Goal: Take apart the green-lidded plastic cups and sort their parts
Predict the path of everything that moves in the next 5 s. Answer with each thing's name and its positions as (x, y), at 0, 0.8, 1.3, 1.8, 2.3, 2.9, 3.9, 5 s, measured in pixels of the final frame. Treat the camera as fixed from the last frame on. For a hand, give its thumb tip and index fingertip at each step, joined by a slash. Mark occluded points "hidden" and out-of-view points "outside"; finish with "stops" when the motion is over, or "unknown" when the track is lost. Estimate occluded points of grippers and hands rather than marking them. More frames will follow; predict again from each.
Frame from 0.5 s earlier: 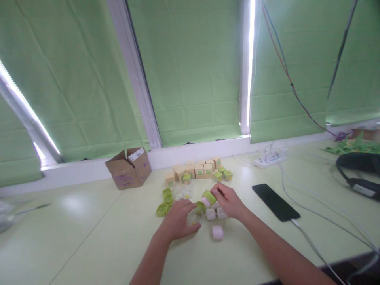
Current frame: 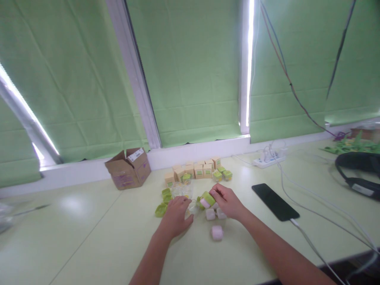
green square lid: (208, 198) (211, 209) (198, 209) (199, 206) (197, 207) (198, 209) (200, 207) (191, 198)
pale pink cylinder: (205, 203) (207, 214) (204, 207) (205, 206) (203, 209) (205, 211) (207, 206) (203, 223)
left hand: (191, 216)/(194, 203) (205, 220)/(211, 203) (201, 216)/(204, 203) (200, 211)/(204, 200) (199, 211)/(204, 204) (198, 215)/(206, 211) (200, 216)/(205, 199) (193, 203)/(189, 192)
right hand: (212, 192)/(214, 198) (207, 199)/(206, 207) (204, 213)/(201, 202) (204, 214)/(199, 203) (203, 219)/(198, 206) (205, 218)/(201, 211) (207, 213)/(202, 203) (204, 231)/(201, 220)

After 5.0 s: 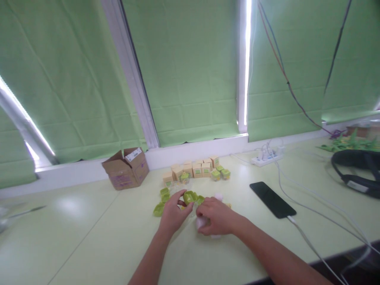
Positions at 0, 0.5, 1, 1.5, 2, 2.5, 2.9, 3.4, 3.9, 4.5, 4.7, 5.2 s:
green square lid: (189, 197) (190, 198) (196, 202) (200, 207) (200, 208) (200, 208) (200, 209) (200, 208) (198, 206) (197, 202) (192, 200) (181, 205)
left hand: (191, 203)/(187, 191) (191, 203)/(188, 191) (195, 209)/(194, 194) (200, 215)/(203, 198) (202, 217)/(205, 201) (202, 216)/(204, 200) (202, 215)/(203, 201) (201, 215)/(204, 199) (198, 213)/(203, 198) (194, 210)/(196, 195) (192, 207)/(189, 195) (182, 206)/(183, 201)
right hand: (202, 230)/(199, 219) (201, 229)/(201, 220) (204, 205)/(202, 206) (203, 208)/(202, 208) (205, 210)/(204, 212) (205, 208)/(204, 210) (204, 208)/(204, 212) (205, 206)/(205, 208) (203, 206)/(203, 207) (207, 201)/(208, 205) (213, 192)/(214, 196) (224, 193)/(225, 198)

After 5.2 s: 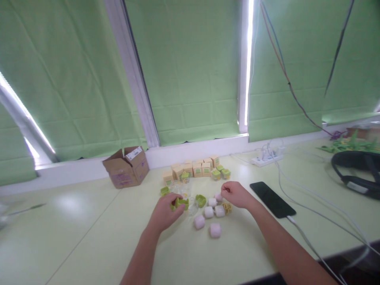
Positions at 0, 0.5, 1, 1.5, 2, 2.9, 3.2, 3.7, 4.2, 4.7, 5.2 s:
green square lid: (181, 203) (179, 212) (178, 214) (175, 211) (171, 207) stops
clear plastic cup: (185, 179) (185, 179) (185, 179) (185, 179) (185, 179) hidden hidden hidden (195, 188) (197, 207) (197, 211)
green square lid: (185, 175) (185, 175) (185, 175) (185, 175) (185, 175) hidden hidden hidden (196, 184) (202, 205) (203, 208)
left hand: (182, 205)/(183, 200) (178, 219)/(180, 208) (178, 221)/(179, 210) unknown
right hand: (224, 192)/(225, 197) (226, 199)/(228, 204) (227, 204)/(228, 207) (222, 196)/(225, 201) (220, 195)/(224, 200) (220, 191)/(223, 197) (220, 191)/(223, 197) (220, 190)/(223, 196) (215, 190)/(217, 195) (206, 207)/(206, 206) (206, 206)/(208, 208)

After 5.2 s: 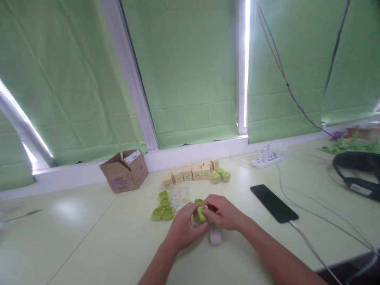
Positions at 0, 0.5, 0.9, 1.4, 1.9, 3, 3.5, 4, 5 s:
clear plastic cup: (197, 218) (197, 217) (190, 213) (185, 224) (181, 222) hidden hidden hidden hidden
green square lid: (202, 214) (204, 209) (208, 204) (209, 202) (209, 201) (212, 214) (199, 210) (197, 214) (197, 213)
pale pink cylinder: hidden (201, 213) (205, 209) (206, 207) (206, 206) (207, 222) (200, 213) (203, 212) (204, 214)
left hand: (206, 222)/(204, 209) (206, 222)/(203, 210) (196, 216)/(195, 200) (185, 231)/(189, 216) (180, 230)/(186, 213) (202, 222)/(209, 207) (197, 225)/(202, 203) (199, 222)/(203, 205) (195, 218)/(203, 214)
right hand: (206, 211)/(207, 214) (208, 204)/(207, 206) (211, 197)/(209, 200) (213, 194)/(211, 198) (212, 193)/(211, 198) (206, 205)/(205, 212) (206, 202)/(205, 208) (201, 224)/(197, 208) (202, 222)/(195, 210)

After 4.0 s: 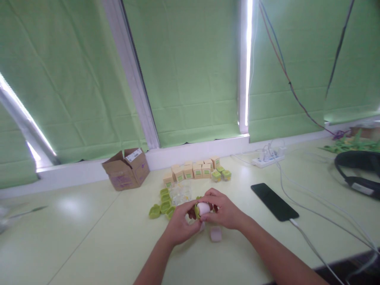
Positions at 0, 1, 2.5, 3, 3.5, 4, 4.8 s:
green square lid: (198, 211) (198, 210) (198, 209) (189, 213) (187, 215) (187, 214) (196, 211)
pale pink cylinder: (204, 209) (204, 211) (208, 204) (211, 199) (209, 215) (210, 219) (209, 223)
left hand: (200, 219)/(204, 203) (196, 215)/(204, 211) (199, 218)/(200, 204) (186, 222)/(187, 210) (183, 224)/(185, 213) (183, 223)/(186, 212) (194, 221)/(194, 205)
right hand: (202, 220)/(197, 205) (202, 219)/(196, 207) (205, 211)/(206, 202) (208, 204)/(210, 196) (207, 222)/(205, 213) (208, 228)/(204, 214) (207, 207)/(204, 210)

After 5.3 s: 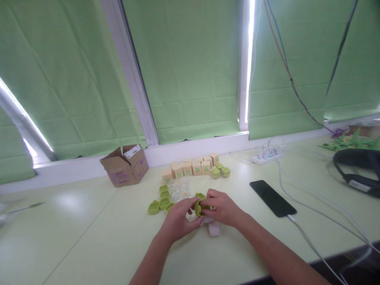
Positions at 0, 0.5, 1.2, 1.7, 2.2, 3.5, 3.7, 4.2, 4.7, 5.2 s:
green square lid: (199, 209) (199, 210) (199, 210) (199, 210) (199, 209) (197, 208) (197, 207) (185, 201) (166, 203) (158, 215)
left hand: (199, 218)/(201, 200) (200, 218)/(203, 202) (200, 219)/(203, 203) (200, 218)/(203, 203) (198, 218)/(203, 202) (198, 217)/(201, 201) (195, 216)/(197, 201) (183, 208)/(184, 192) (167, 205)/(167, 201) (156, 221)/(162, 212)
right hand: (203, 210)/(202, 210) (203, 209)/(205, 212) (203, 212)/(204, 213) (202, 211)/(204, 211) (201, 210)/(202, 211) (203, 210)/(205, 213) (205, 207)/(207, 211) (216, 193)/(216, 197) (223, 194)/(225, 199) (228, 201)/(231, 204)

